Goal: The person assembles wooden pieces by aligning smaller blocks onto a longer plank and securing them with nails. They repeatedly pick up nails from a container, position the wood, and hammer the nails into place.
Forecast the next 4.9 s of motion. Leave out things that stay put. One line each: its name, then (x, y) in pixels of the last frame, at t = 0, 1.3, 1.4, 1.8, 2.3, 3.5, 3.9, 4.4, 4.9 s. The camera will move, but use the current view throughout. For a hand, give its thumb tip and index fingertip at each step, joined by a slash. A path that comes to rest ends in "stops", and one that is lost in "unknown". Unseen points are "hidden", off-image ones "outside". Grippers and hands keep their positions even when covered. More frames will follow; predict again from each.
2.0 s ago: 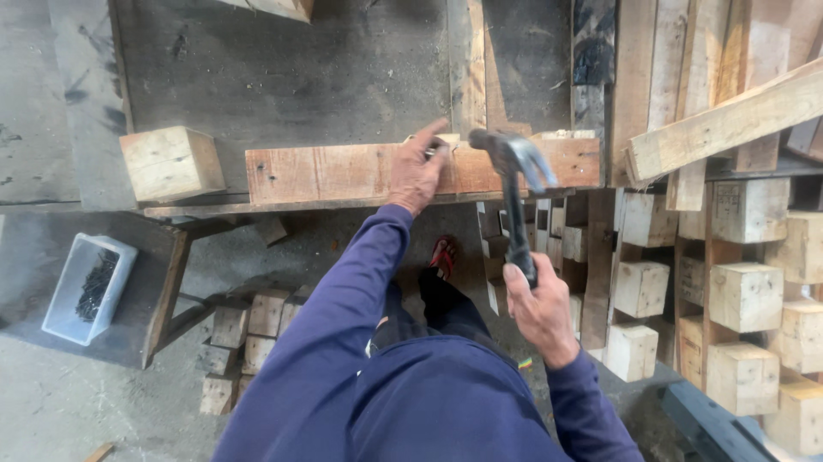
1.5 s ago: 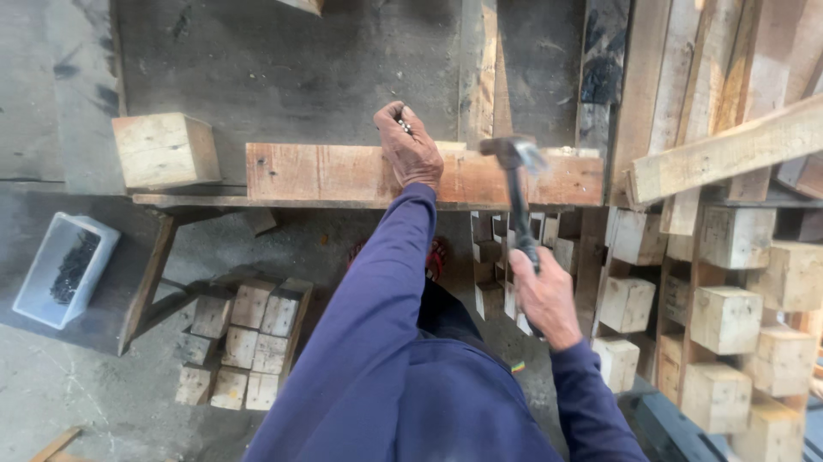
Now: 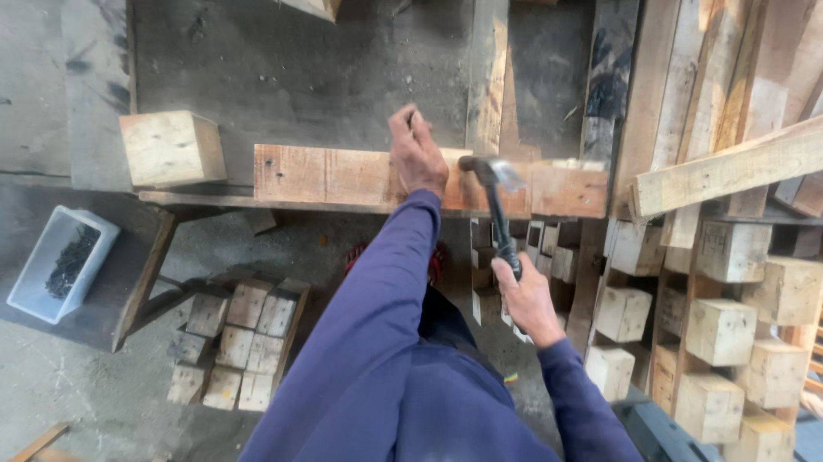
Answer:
claw hammer: (498, 212) (485, 219) (486, 222) (490, 232) hidden (512, 246) (481, 239) (491, 239) (485, 232)
left hand: (414, 111)/(413, 102) (436, 179)/(440, 179) (441, 174)/(444, 168) (439, 169)/(439, 163) (436, 170)/(439, 163) (434, 183)/(437, 173) (401, 120)/(382, 139) (398, 122)/(376, 140) (402, 131)/(386, 135)
right hand: (515, 259)/(514, 269) (464, 221)/(465, 240) unknown

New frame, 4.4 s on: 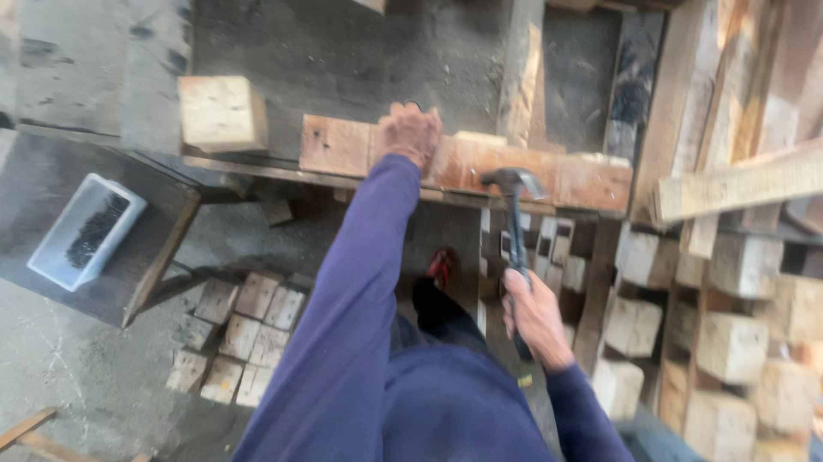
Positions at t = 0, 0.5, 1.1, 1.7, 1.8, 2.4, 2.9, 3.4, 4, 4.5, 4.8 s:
claw hammer: (516, 231) (511, 223) (514, 168) (439, 82) (433, 81) (448, 92) stops
pale wooden block: (222, 114) (222, 114) (222, 114) (222, 114) (222, 114) (240, 121) (313, 133) (336, 140) (352, 142) (347, 141) (341, 139)
left hand: (439, 110)/(415, 127) (443, 118)/(425, 123) (390, 149)/(385, 151) (190, 109)/(145, 94) (213, 127)/(153, 59) (225, 157)/(204, 83) (288, 140)/(280, 108) (306, 148)/(305, 149) (314, 177)/(309, 97) (321, 184)/(308, 106) (307, 153)/(303, 153)
right hand: (515, 273)/(510, 288) (509, 263)/(523, 278) (523, 226)/(532, 232) (452, 106)/(460, 79) (440, 98)/(445, 81) (366, 156)/(361, 163) (341, 202)/(376, 185) (344, 180)/(355, 128) (351, 180)/(342, 142) (343, 181)/(362, 119) (340, 176)/(356, 118)

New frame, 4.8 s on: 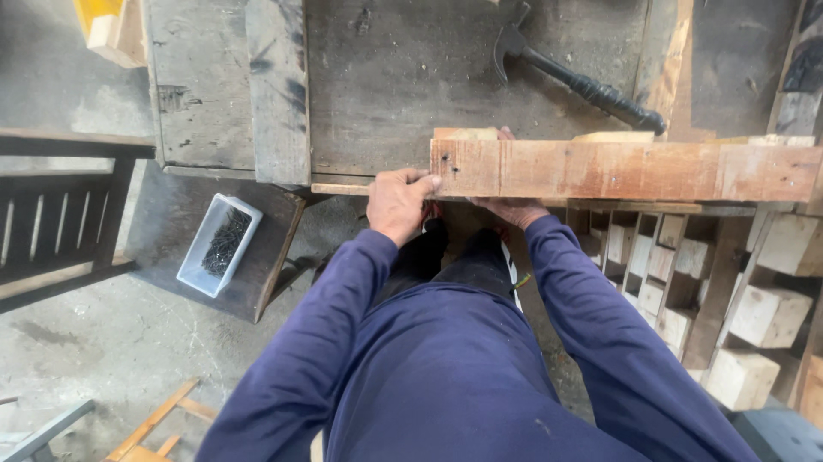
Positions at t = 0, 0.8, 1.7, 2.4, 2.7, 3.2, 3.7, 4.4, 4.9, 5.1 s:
claw hammer: (571, 80) (571, 80) (571, 80) (571, 80) (571, 80) (555, 72) (565, 52) (549, 219) (545, 218) (550, 213)
pale wooden block: (464, 157) (466, 155) (469, 156) (464, 154) (464, 138) stops
bunch of nails: hidden hidden hidden hidden (396, 191) (540, 149) (545, 168) (450, 156) (464, 159) (468, 163)
left hand: (436, 180)/(426, 176) (437, 176)/(429, 172) (428, 191)/(431, 139) (441, 202)/(423, 126) (380, 152)/(398, 155) (532, 123)/(539, 110) (530, 145)/(539, 138) (468, 148)/(463, 142) (479, 154)/(472, 144) (480, 159)/(474, 146)
right hand: (457, 189)/(476, 129) (456, 196)/(473, 138) (452, 191)/(472, 128) (464, 199)/(476, 139) (503, 252)/(503, 224) (603, 101)/(611, 75) (627, 68)/(630, 43) (536, 283)/(534, 280) (545, 276)/(544, 283) (547, 281)/(544, 283)

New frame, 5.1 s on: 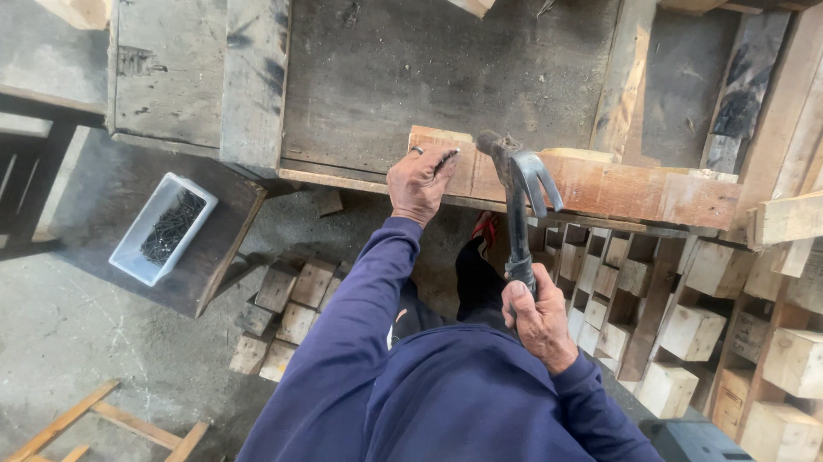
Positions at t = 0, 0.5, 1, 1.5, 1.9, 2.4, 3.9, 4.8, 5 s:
claw hammer: (517, 218) (519, 223) (504, 239) (503, 241) (509, 283) (486, 242) (689, 309) (518, 184) (720, 306)
left hand: (455, 160)/(451, 146) (450, 146)/(447, 139) (417, 157)/(404, 154) (416, 155)/(406, 156) (416, 157)/(403, 152) (416, 156)/(403, 145) (393, 103)/(392, 112) (394, 99)/(393, 106) (396, 101)/(393, 113)
right hand: (511, 281)/(508, 284) (518, 281)/(511, 287) (503, 289)/(500, 301) (501, 292)/(500, 304) (502, 332)/(503, 335) (475, 264)/(469, 273) (585, 341)/(568, 303) (527, 241)/(535, 250) (645, 310)/(600, 264)

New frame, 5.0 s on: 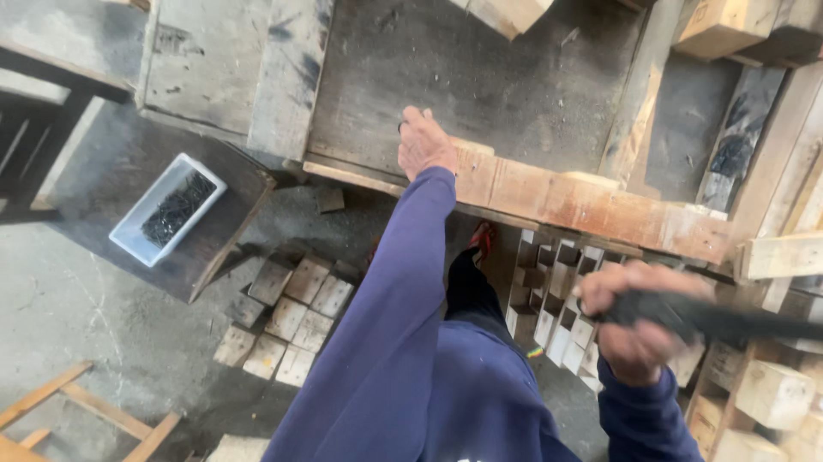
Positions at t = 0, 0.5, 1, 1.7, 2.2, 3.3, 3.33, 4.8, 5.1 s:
claw hammer: (733, 323) (681, 233) (538, 215) (518, 236) (522, 244) (445, 280) (439, 283) (536, 256) (513, 254)
bunch of nails: hidden hidden hidden (417, 187) (432, 201) hidden hidden (435, 177) (446, 174)
left hand: (427, 110)/(421, 120) (422, 112)/(410, 122) (429, 107)/(423, 120) (407, 150)/(413, 147) (431, 171)/(435, 172) (172, 258)/(184, 274) (157, 255)/(172, 270) (446, 175)/(444, 171) (459, 175)/(457, 168)
right hand: (663, 324)/(621, 279) (626, 298)/(610, 257) (528, 259)/(529, 268) (513, 281)/(512, 293) (519, 292)/(516, 302) (451, 336)/(459, 334) (447, 340)/(454, 337) (518, 303)/(520, 310) (507, 302)/(508, 310)

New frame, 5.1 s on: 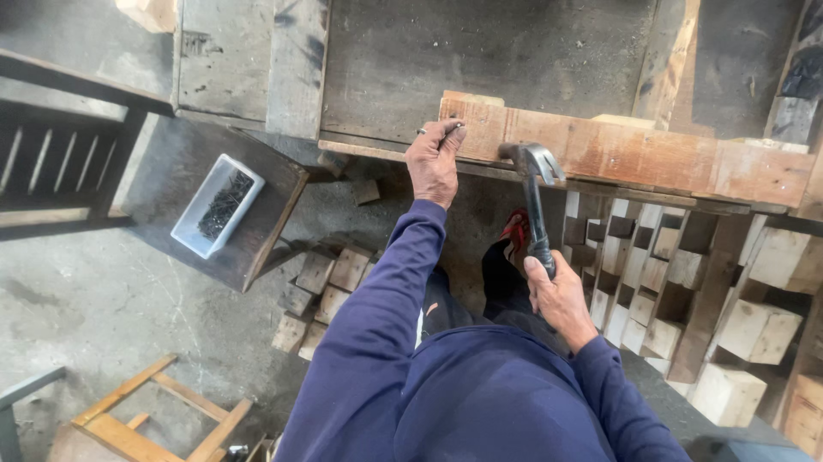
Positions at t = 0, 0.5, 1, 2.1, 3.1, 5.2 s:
claw hammer: (534, 209) (535, 194) (572, 204) (733, 292) (751, 217) (677, 57)
long reddish wooden plank: (621, 154) (621, 154) (621, 154) (621, 154) (621, 154) (586, 145)
left hand: (464, 128)/(461, 122) (469, 134)/(469, 123) (416, 82)/(425, 86) (411, 93)/(417, 103) (410, 88)/(417, 102) unknown
right hand: (530, 259)/(534, 270) (523, 256)/(525, 257) (537, 266)/(535, 255) (621, 269)/(579, 254) (637, 249)/(630, 207) (623, 112)/(645, 122)

